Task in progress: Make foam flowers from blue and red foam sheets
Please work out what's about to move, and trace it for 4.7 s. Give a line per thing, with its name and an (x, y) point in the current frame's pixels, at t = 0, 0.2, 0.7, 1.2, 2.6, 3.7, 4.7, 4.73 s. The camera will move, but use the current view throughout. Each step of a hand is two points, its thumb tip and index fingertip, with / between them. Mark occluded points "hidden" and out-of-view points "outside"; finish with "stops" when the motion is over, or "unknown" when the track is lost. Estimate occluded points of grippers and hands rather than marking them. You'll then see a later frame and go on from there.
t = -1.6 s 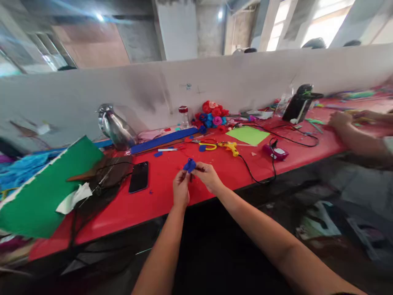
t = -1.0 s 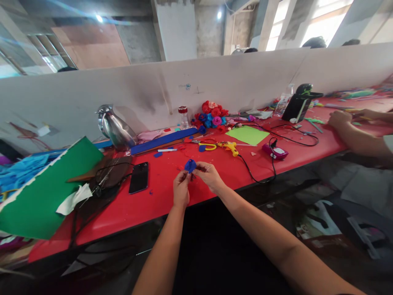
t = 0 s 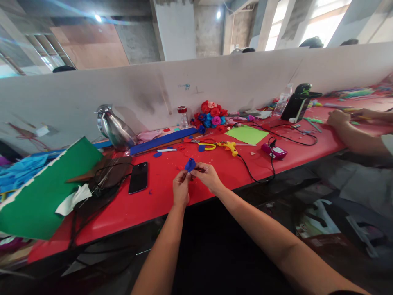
right hand: (191, 172)/(191, 173) (191, 172)/(191, 171) (191, 169)/(190, 170) (197, 164)/(196, 162) (197, 163)/(197, 164) (193, 168)/(195, 164) (192, 168)/(195, 171) (192, 168)/(195, 171)

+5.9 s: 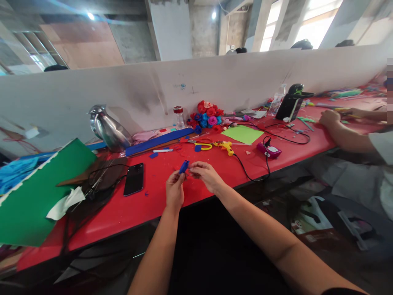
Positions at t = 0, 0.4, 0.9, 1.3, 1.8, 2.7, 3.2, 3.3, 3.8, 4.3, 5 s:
right hand: (190, 169)/(190, 169) (189, 172)/(190, 173) (190, 173)/(189, 173) (189, 174)/(188, 173) (189, 174)/(187, 174) (189, 175)/(187, 176) (187, 178)/(185, 175) (186, 177)/(184, 175) (188, 174)/(186, 176) (186, 173)/(186, 173) (188, 173)/(193, 174)

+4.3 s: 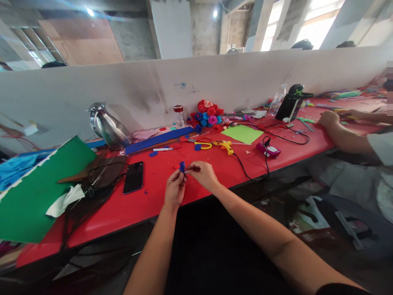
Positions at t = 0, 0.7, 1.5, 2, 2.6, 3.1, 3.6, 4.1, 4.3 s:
blue foam flower bud on a stem: (182, 167) (187, 166) (196, 175) (199, 177) (193, 171) (180, 166) (176, 169) stops
left hand: (184, 174)/(181, 170) (188, 172)/(186, 172) (193, 177)/(194, 179) (195, 179)/(196, 180) (191, 175)/(190, 179) (183, 173)/(182, 176) (180, 171)/(178, 170) (181, 172)/(179, 174) (177, 173)/(176, 174)
right hand: (186, 172)/(185, 172) (188, 172)/(192, 173) (195, 171)/(197, 174) (197, 173)/(198, 177) (196, 157)/(196, 163) (180, 174)/(181, 173) (181, 177)/(182, 177) (184, 176)/(184, 177) (185, 177)/(184, 176)

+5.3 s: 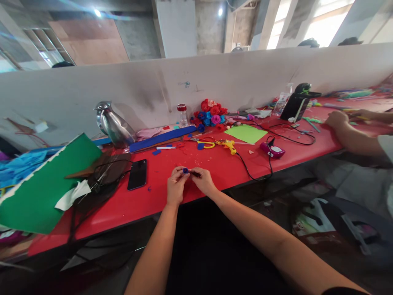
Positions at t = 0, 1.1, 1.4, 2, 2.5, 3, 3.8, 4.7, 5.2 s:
blue foam flower bud on a stem: (185, 170) (178, 166) (173, 165) (184, 165) (183, 166) (184, 166) (182, 168) (178, 165) (180, 164)
left hand: (189, 174)/(190, 172) (184, 170)/(187, 172) (179, 168)/(182, 172) (186, 172)/(187, 171) (186, 171)/(187, 173) (187, 173)/(188, 172) (185, 170)/(190, 173) (181, 168)/(184, 174) (182, 169)/(186, 174)
right hand: (188, 175)/(186, 176) (186, 178)/(183, 178) (187, 176)/(185, 177) (185, 169)/(185, 168) (188, 169)/(187, 172) (186, 172)/(184, 173) (191, 167)/(193, 171) (189, 169)/(190, 172) (196, 164)/(196, 172)

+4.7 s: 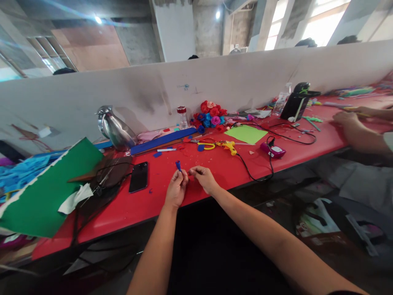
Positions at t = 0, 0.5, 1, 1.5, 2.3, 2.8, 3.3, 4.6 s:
blue foam flower bud on a stem: (179, 166) (181, 166) (180, 166) (188, 169) (175, 165) (177, 163) (173, 171) (173, 173)
blue foam petal: (201, 147) (201, 147) (201, 147) (201, 147) (201, 147) (198, 154) (189, 169) (187, 169)
left hand: (182, 170)/(185, 176) (183, 170)/(187, 176) (182, 171)/(187, 177) (189, 175)/(192, 178) (182, 171)/(184, 173) (181, 169)/(183, 171) (186, 166)/(186, 164) (186, 168)/(185, 167)
right hand: (190, 170)/(191, 174) (196, 166)/(197, 173) (185, 177)/(181, 179) (188, 174)/(190, 175) (193, 162)/(191, 163) (198, 160)/(195, 159) (190, 170)/(188, 160) (188, 172)/(187, 163)

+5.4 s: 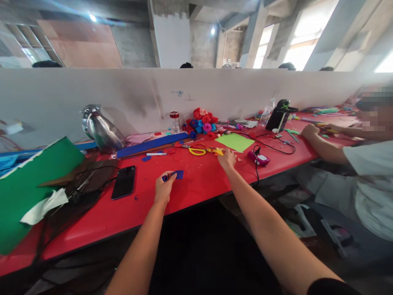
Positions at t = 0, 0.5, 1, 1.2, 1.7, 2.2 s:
blue foam flower bud on a stem: (165, 178) (166, 178) (170, 169) (169, 168) (172, 169) (172, 169)
yellow hot glue gun: (220, 152) (217, 150) (199, 154) (195, 161) (190, 165) (189, 166)
left hand: (177, 174)/(174, 174) (175, 174)/(175, 174) (171, 171)/(169, 167) (170, 170)/(169, 168) stops
right hand: (216, 156)/(216, 152) (209, 155)/(208, 154) (194, 159)/(196, 161) (189, 165)/(194, 171) (187, 171)/(195, 177) (185, 173)/(194, 175)

